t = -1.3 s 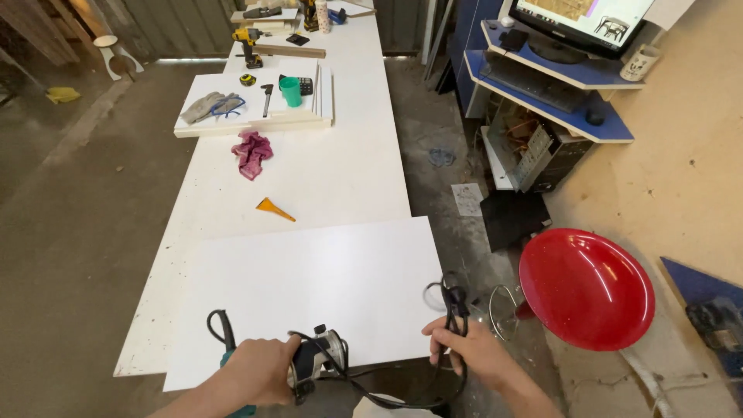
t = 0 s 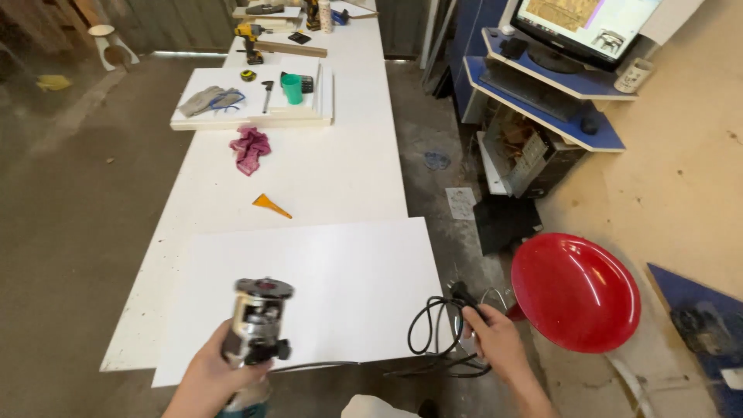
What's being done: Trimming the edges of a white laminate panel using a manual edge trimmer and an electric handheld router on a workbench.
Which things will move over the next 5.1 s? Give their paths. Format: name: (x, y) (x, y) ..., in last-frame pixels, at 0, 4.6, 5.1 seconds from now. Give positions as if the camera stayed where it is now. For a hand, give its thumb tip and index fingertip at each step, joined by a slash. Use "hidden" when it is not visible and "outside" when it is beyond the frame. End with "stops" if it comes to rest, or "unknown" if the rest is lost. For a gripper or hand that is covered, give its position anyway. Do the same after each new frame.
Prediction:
teal and silver handheld router: (255, 343) hidden (399, 358)
black power cord: (447, 331) (610, 384) (610, 384)
right hand: (466, 310)/(470, 333) (523, 337)/(515, 342) (394, 360)/(388, 345)

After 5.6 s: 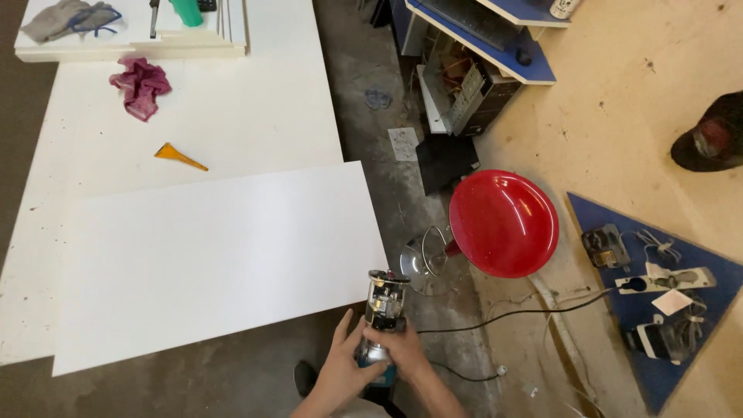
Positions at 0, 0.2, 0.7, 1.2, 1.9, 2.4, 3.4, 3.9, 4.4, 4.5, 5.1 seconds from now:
teal and silver handheld router: (382, 322) (401, 328) (412, 331) (400, 314) (409, 337) (405, 330) (402, 332) stops
white laminate panel: (221, 261) (221, 261) (221, 261) (221, 261) (221, 261) (233, 251) stops
left hand: (386, 362)/(367, 316) (401, 373)/(385, 324) (414, 370)/(400, 321) (395, 350)/(394, 313) (372, 313)/(353, 272) stops
right hand: (366, 329)/(372, 314) (384, 338)/(394, 316) (398, 334)/(406, 314) (384, 320)/(396, 302) (399, 344)/(409, 325) (395, 336)/(402, 320) (390, 338)/(397, 319) (389, 338)/(396, 320) stops

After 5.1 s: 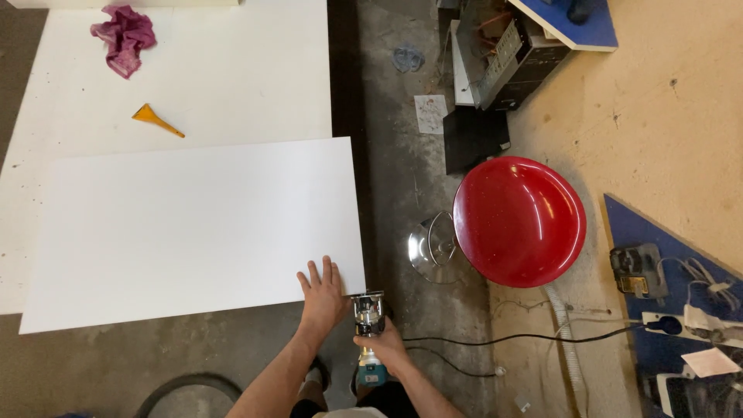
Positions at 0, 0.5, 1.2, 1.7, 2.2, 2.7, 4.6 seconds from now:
teal and silver handheld router: (369, 333) (371, 333) (371, 333) (371, 332) (368, 333) (424, 347) (453, 319)
white laminate panel: (199, 230) (200, 230) (199, 231) (199, 230) (199, 230) (195, 230) (194, 141)
left hand: (351, 300)/(334, 264) (353, 301)/(335, 263) (353, 302)/(334, 264) (352, 301)/(334, 264) (347, 299)/(333, 263) (369, 293)/(345, 265) (195, 77)/(132, 74)
right hand: (355, 338)/(368, 319) (357, 339)/(373, 318) (357, 339)/(372, 316) (357, 338)/(367, 319) (356, 337)/(366, 317) (409, 350)/(425, 336) (429, 322)/(447, 316)

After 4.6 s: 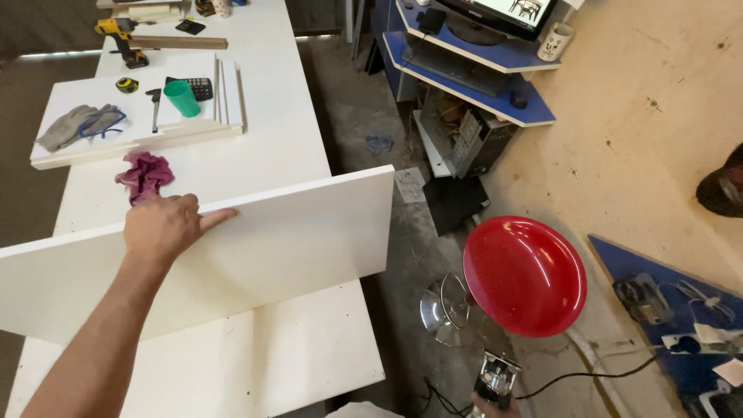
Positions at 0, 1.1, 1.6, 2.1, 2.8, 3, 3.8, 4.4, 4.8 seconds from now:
teal and silver handheld router: (495, 385) hidden hidden (464, 399) outside outside stops
white laminate panel: (209, 261) (209, 359) (232, 337) (230, 367) stops
left hand: (231, 214)/(180, 224) (250, 278)/(218, 289) (268, 265)/(241, 281) (350, 365)/(339, 340) (407, 406)/(378, 353) stops

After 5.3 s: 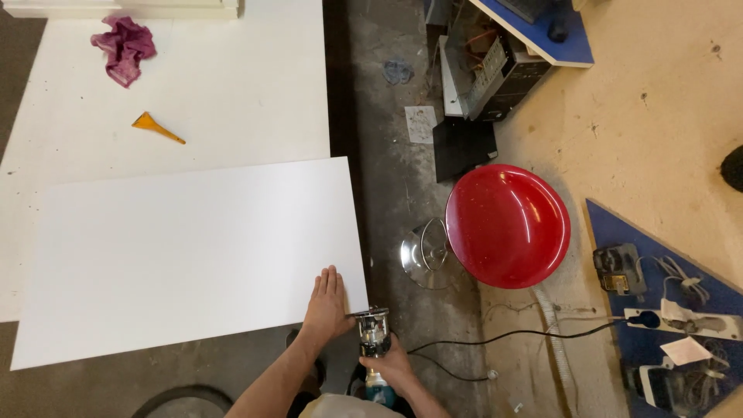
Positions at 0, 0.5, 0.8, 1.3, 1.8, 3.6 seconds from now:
teal and silver handheld router: (375, 351) (372, 349) (371, 349) (373, 351) (428, 356) hidden
white laminate panel: (193, 257) (192, 256) (190, 256) (190, 257) (189, 257) (75, 234)
left hand: (354, 320)/(339, 274) (352, 314)/(340, 274) (353, 316)/(338, 273) (353, 321)/(338, 274) (367, 314)/(346, 273) (11, 191)/outside
right hand: (360, 357)/(383, 335) (358, 356)/(378, 332) (357, 355)/(375, 333) (357, 357)/(378, 335) (413, 359)/(429, 347) unknown

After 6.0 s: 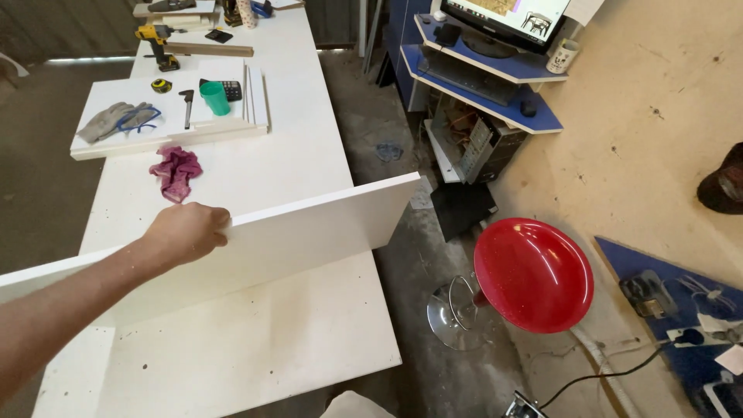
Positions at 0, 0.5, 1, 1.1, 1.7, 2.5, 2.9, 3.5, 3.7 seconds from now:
teal and silver handheld router: hidden hidden (498, 403) (491, 408) outside outside outside stops
white laminate panel: (215, 265) (246, 353) (257, 348) (259, 345) (260, 352) stops
left hand: (219, 241)/(221, 226) (266, 395)/(277, 364) outside/(281, 382) (280, 415)/(281, 380) (423, 396)/(393, 347) (417, 392)/(393, 349) (414, 391)/(391, 350) (408, 383)/(393, 352) (410, 385)/(393, 352)

